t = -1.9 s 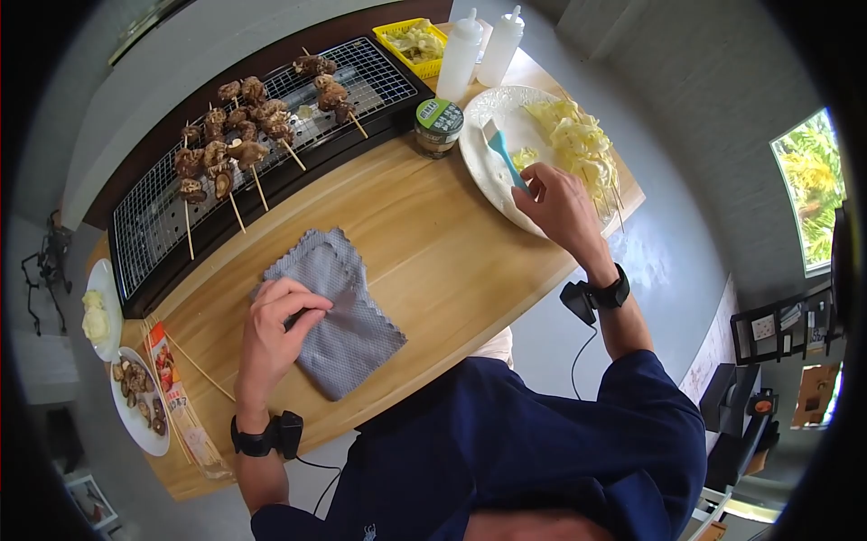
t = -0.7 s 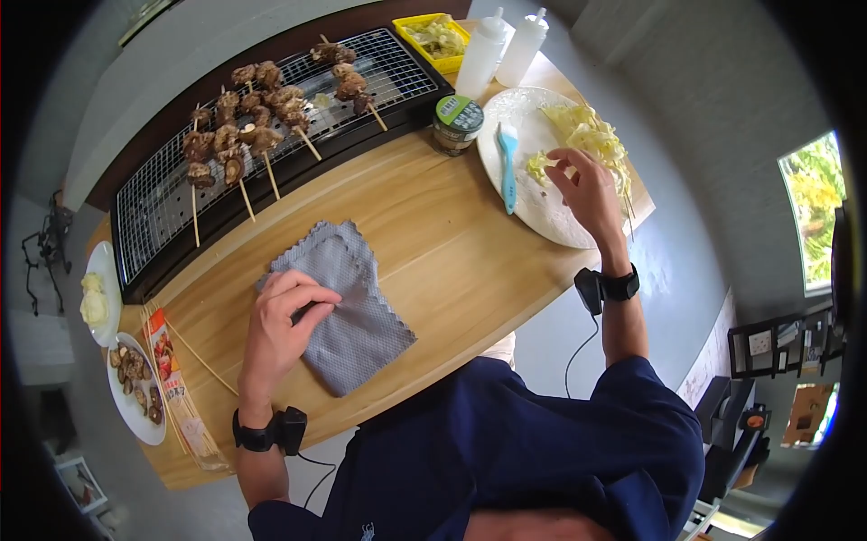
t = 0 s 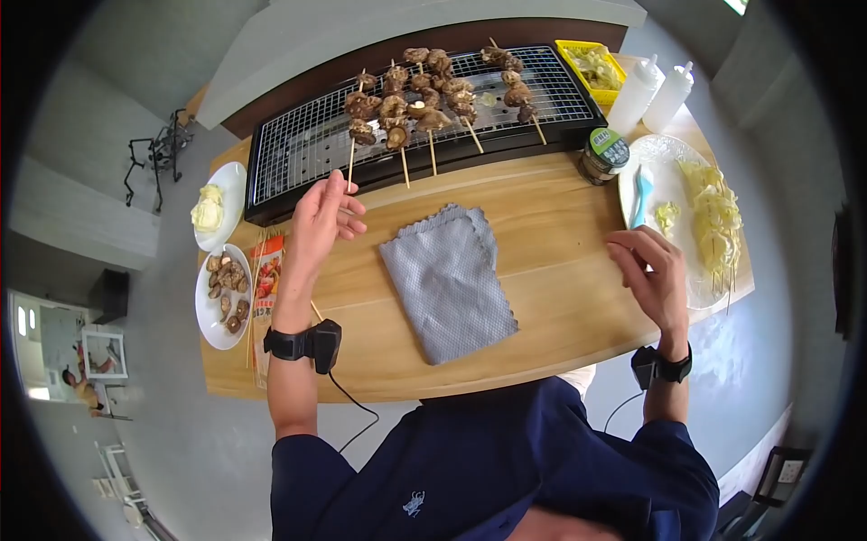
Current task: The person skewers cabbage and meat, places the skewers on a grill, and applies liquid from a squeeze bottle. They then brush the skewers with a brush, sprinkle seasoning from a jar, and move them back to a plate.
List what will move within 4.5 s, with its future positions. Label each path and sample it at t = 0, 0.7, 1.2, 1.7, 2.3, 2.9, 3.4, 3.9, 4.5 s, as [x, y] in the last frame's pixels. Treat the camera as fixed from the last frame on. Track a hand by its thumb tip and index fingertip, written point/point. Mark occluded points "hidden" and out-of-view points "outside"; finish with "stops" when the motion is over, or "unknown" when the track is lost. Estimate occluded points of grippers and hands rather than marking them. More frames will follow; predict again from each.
grilled skewer: [362, 108] [432, 77] [688, 206] [678, 213] [665, 201] stops
grilled skewer: [394, 108] [394, 108] [394, 108] [394, 108] [397, 112] [398, 99] [509, 92] [653, 192] [653, 192]
left hand: [342, 177]/[353, 190] [450, 181]/[464, 185] [663, 303]/[660, 302] [575, 237]/[577, 231] [425, 161]/[408, 179] [411, 158]/[418, 166] [527, 181]/[530, 190] [660, 255]/[652, 269] [665, 255]/[649, 268]
right hand: [616, 249]/[614, 241] [638, 282]/[635, 271] [671, 279]/[664, 271] [680, 268]/[671, 278] [670, 253]/[671, 261] [676, 261]/[673, 261] [679, 271]/[678, 272] [687, 287]/[683, 286] [682, 282]/[676, 282]

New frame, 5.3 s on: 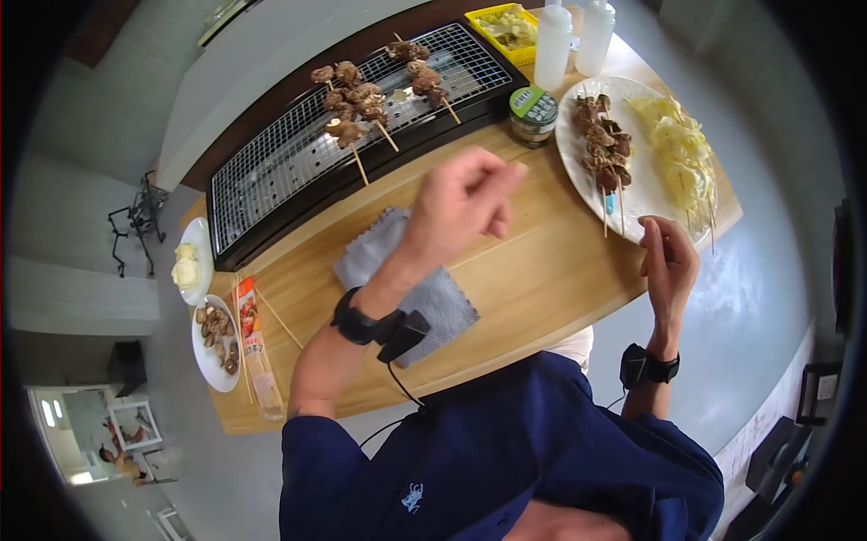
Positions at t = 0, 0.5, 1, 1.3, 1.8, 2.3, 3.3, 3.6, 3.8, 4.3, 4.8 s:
grilled skewer: [339, 111] [341, 109] [318, 83] [420, 64] [668, 156] [657, 138] [650, 151] stops
grilled skewer: [363, 95] [363, 95] [363, 95] [363, 95] [363, 95] [363, 95] [362, 92] [412, 67] [532, 69] [667, 148] [674, 141]
left hand: [516, 174]/[509, 188] [355, 164]/[374, 174] [358, 156]/[367, 164] [456, 176]/[464, 189] [650, 237]/[646, 251] [631, 241]/[622, 237] [389, 132]/[403, 134] [453, 140]/[464, 140] [571, 169]/[575, 170] [677, 234]/[670, 237] [477, 126]/[470, 134]
right hand: [648, 226]/[643, 223] [644, 225]/[639, 223] [653, 234]/[648, 231] [652, 231]/[647, 227] [659, 227]/[656, 226] [660, 205]/[657, 211] [672, 209]/[671, 211] [673, 217]/[671, 216] [674, 213]/[668, 209] [672, 207]/[663, 216] [690, 197]/[690, 200]

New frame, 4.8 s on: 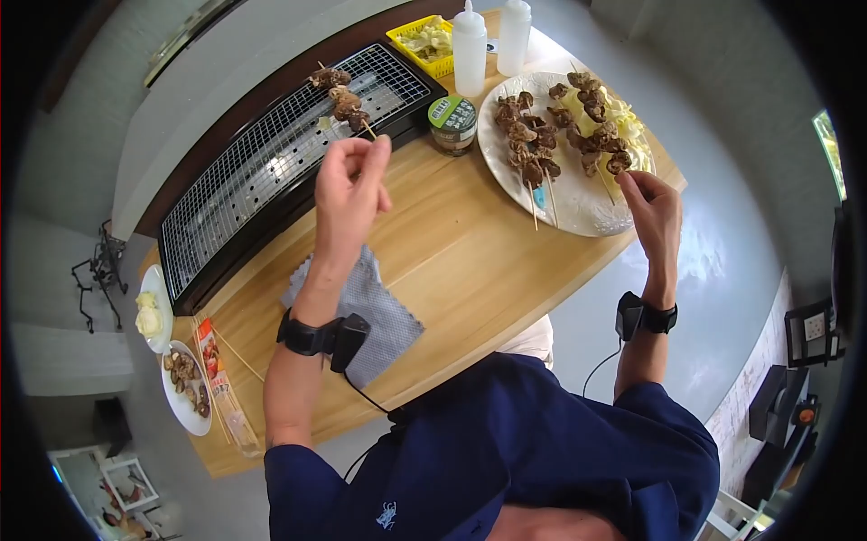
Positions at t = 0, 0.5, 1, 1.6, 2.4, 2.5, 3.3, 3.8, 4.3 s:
grilled skewer: [601, 124] [605, 125] [596, 135] [598, 143] stops
grilled skewer: [343, 99] [342, 97] [339, 94] [515, 94] [565, 136] [565, 138] [559, 130] stops
translucent squeeze bottle: [469, 51] [469, 51] [469, 51] [469, 51] [469, 51] [469, 51] [475, 70] [493, 51] [477, 48]
left hand: [389, 143]/[387, 152] [365, 134]/[382, 144] [360, 129]/[372, 128] [548, 157]/[555, 161] [601, 192]/[599, 212] [601, 198]/[597, 215] [300, 276]/[314, 268] [289, 284]/[301, 279] [293, 286]/[301, 281]
right hand: [622, 176]/[624, 179] [632, 177]/[634, 178] [619, 183]/[623, 185] [651, 185]/[653, 185] [659, 160]/[656, 157] [643, 123]/[642, 119] [494, 75]/[469, 46] [509, 52]/[473, 30] outside

